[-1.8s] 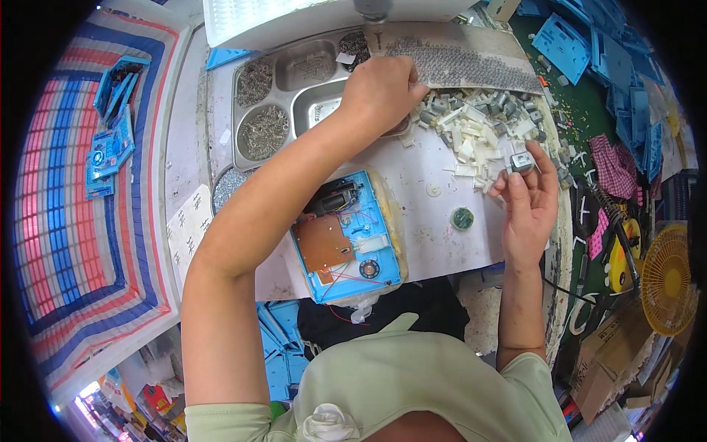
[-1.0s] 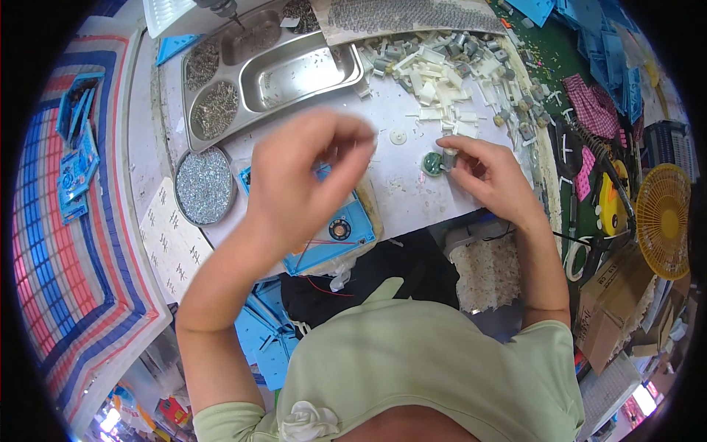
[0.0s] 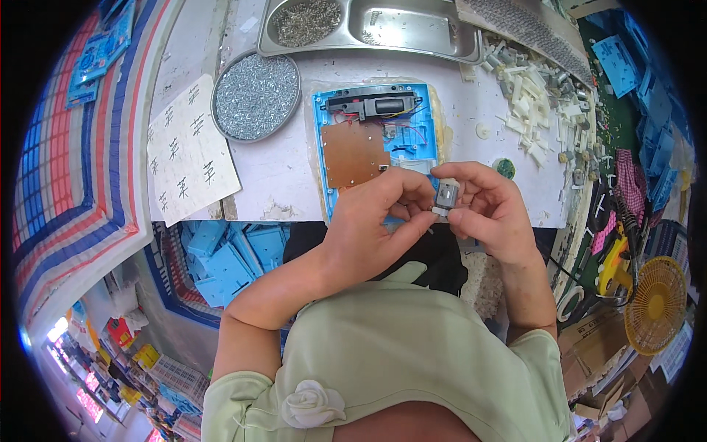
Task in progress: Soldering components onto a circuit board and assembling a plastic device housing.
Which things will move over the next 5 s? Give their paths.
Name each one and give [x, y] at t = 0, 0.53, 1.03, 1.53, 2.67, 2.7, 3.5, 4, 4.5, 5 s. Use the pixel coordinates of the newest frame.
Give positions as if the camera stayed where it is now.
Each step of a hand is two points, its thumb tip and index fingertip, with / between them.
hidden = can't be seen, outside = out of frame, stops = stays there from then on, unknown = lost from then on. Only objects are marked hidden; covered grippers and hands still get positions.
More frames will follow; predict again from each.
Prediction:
small silver motor: [446, 197] [438, 213] [425, 217] [460, 193] [418, 137] [417, 137] hidden hidden hidden hidden
red and blue wire pair: hidden hidden hidden hidden [345, 119] [345, 119] [345, 119] [379, 140] [346, 122] [309, 141]
left hand: [427, 219]/[427, 193] [413, 217]/[417, 208] [403, 219]/[401, 210] [382, 149]/[386, 123] [347, 140]/[344, 126] [348, 141]/[345, 127] [348, 154]/[347, 144] [371, 148]/[366, 132] [337, 142]/[331, 133] [397, 138]/[408, 113]
right hand: [448, 216]/[433, 169] [435, 221]/[443, 181] [429, 229]/[435, 214] [453, 208]/[468, 184] [429, 145]/[432, 126] [430, 144]/[432, 126] [386, 138]/[382, 125] [405, 132]/[407, 124] [379, 143]/[366, 129] [412, 134]/[419, 125]

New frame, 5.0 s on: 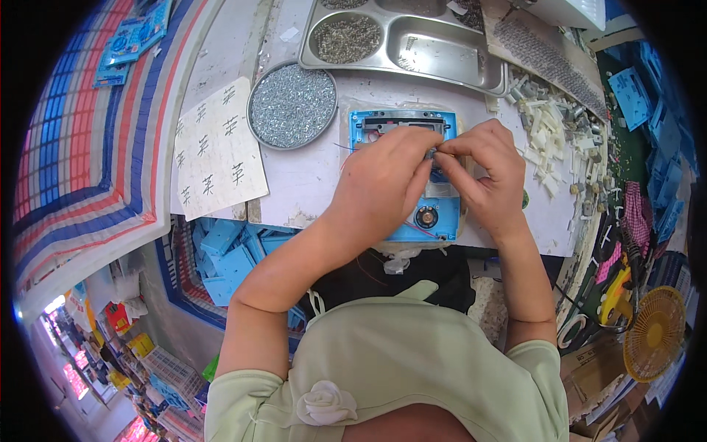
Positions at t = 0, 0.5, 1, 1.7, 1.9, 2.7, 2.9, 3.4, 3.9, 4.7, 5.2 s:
black soldering iron: [632, 252] [632, 252] [632, 252] [627, 315] [593, 227] [526, 202] [522, 201] [525, 202] [530, 201] [539, 208] [521, 219]
thin yellow wire: hidden [445, 154] [436, 154] [424, 154] hidden hidden hidden hidden hidden hidden hidden
left hand: [425, 162]/[438, 139] [426, 159]/[432, 147] [429, 166]/[437, 159] [410, 165]/[413, 156] [422, 160]/[428, 154] [429, 159]/[436, 151] [428, 160]/[436, 151] [428, 159]/[438, 151] [428, 159]/[437, 152] [427, 168]/[440, 164] [427, 169]/[440, 163]
right hand: [439, 159]/[446, 151] [447, 163]/[454, 155] [627, 271]/[621, 269] [623, 330]/[627, 318] [589, 256]/[590, 230] [497, 214]/[507, 195] [495, 213]/[504, 194] [497, 213]/[507, 195] [502, 211]/[510, 192] [512, 218]/[522, 199] [493, 229]/[504, 213]

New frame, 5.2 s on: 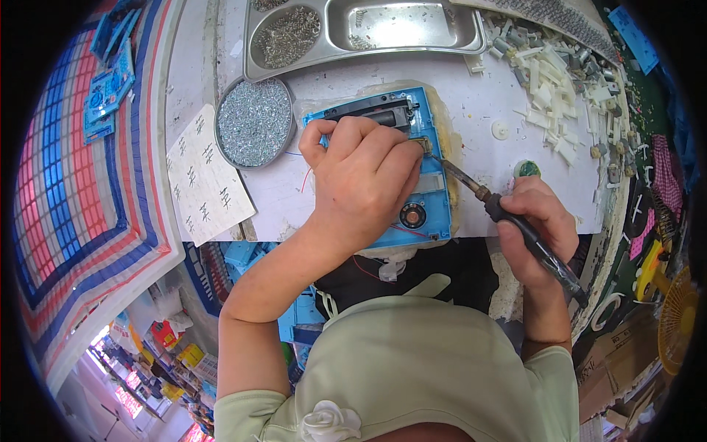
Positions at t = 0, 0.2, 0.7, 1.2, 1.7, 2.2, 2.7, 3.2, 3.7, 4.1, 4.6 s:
black soldering iron: [515, 222] [512, 222] [495, 229] [501, 232] [513, 228] [520, 199] [426, 113] [414, 121] [412, 122] [408, 123] [417, 118]
red and blue wire pair: [304, 171] [304, 171] [304, 171] [304, 171] [328, 157] [354, 143] [383, 129] [379, 134] stops
left hand: [408, 159]/[417, 151] [409, 158]/[417, 152] [409, 159]/[417, 153] [410, 160]/[418, 155] [400, 163]/[401, 141] [349, 151]/[348, 143] [372, 144]/[365, 132] [376, 145]/[368, 140] [377, 149]/[369, 140] [375, 151]/[367, 141] [365, 142]/[370, 141]
right hand: [494, 222]/[506, 200] [491, 222]/[503, 200] [479, 227]/[487, 216] [486, 229]/[496, 218] [500, 228]/[511, 214] [504, 219]/[524, 179] [397, 148]/[396, 73] [385, 137]/[376, 78] [382, 137]/[373, 78] [382, 136]/[367, 80] [382, 135]/[375, 75]

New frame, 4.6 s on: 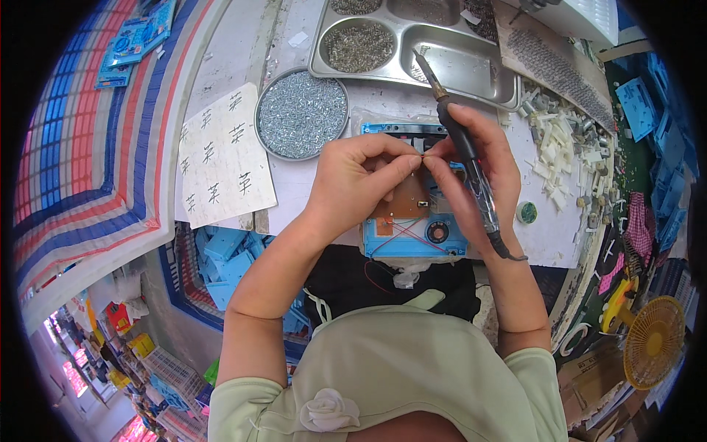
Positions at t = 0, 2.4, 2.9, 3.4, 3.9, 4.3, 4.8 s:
black soldering iron: [467, 152] [464, 158] [517, 199] [493, 229] [488, 227] [485, 227] [492, 229]
red and blue wire pair: [422, 155] [426, 163] [415, 167] stops
right hand: [431, 159]/[447, 110] [435, 168]/[449, 122] [491, 212]/[514, 179] [477, 232]/[489, 214] [471, 228]/[478, 211] [471, 226]/[472, 213] [478, 231]/[481, 216]

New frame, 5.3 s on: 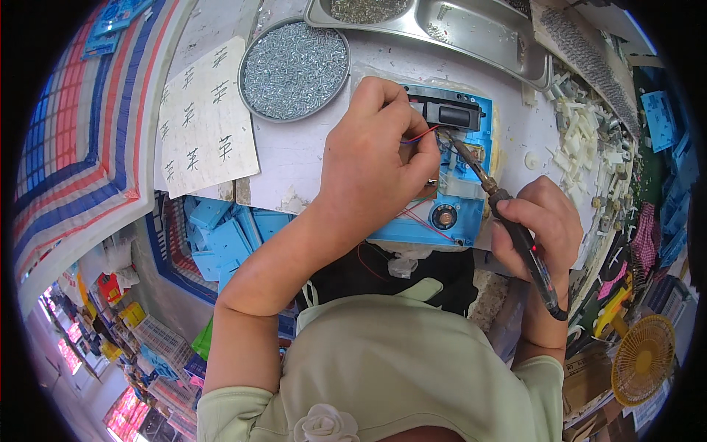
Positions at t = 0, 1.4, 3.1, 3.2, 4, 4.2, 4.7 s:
black soldering iron: [510, 221] [512, 216] [562, 218] [563, 218] [564, 224] [569, 244] [533, 247]
left hand: [425, 136]/[417, 132] [426, 135]/[417, 133] [462, 179]/[467, 172] [461, 178]/[466, 172] [441, 182]/[448, 172] [434, 191]/[443, 185] [430, 197]/[437, 195]
right hand: [494, 218]/[502, 200] [494, 213]/[504, 195] [545, 225]/[561, 197] [546, 225]/[562, 198] [555, 227]/[567, 201] [561, 248]/[572, 224] [520, 257]/[527, 234]

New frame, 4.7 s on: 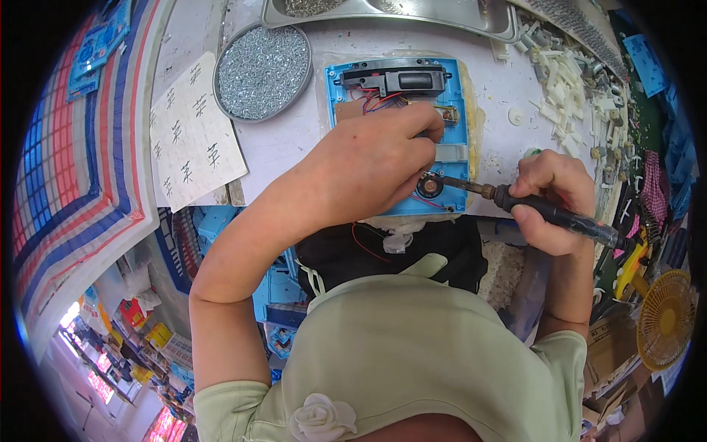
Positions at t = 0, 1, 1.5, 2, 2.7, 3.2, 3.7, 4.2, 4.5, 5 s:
black soldering iron: [528, 204] [518, 193] [542, 199] [527, 198] [522, 196] [615, 249] [648, 295] [658, 239] stops
left hand: [413, 169]/[417, 165] [413, 168]/[416, 162] [411, 170]/[412, 164] [412, 172]/[414, 166] [411, 173]/[417, 165] [407, 174]/[409, 165] [387, 172]/[408, 155] [385, 154]/[401, 142] [409, 138]/[427, 119] [419, 140]/[439, 116]
right hand: [515, 217]/[520, 192] [505, 206]/[509, 181] [532, 210]/[537, 185] [516, 211]/[521, 186] [510, 206]/[515, 184] [619, 257]/[624, 242] [653, 262]/[654, 259] [492, 135]/[504, 131] [452, 115]/[475, 122] [457, 118]/[472, 116]

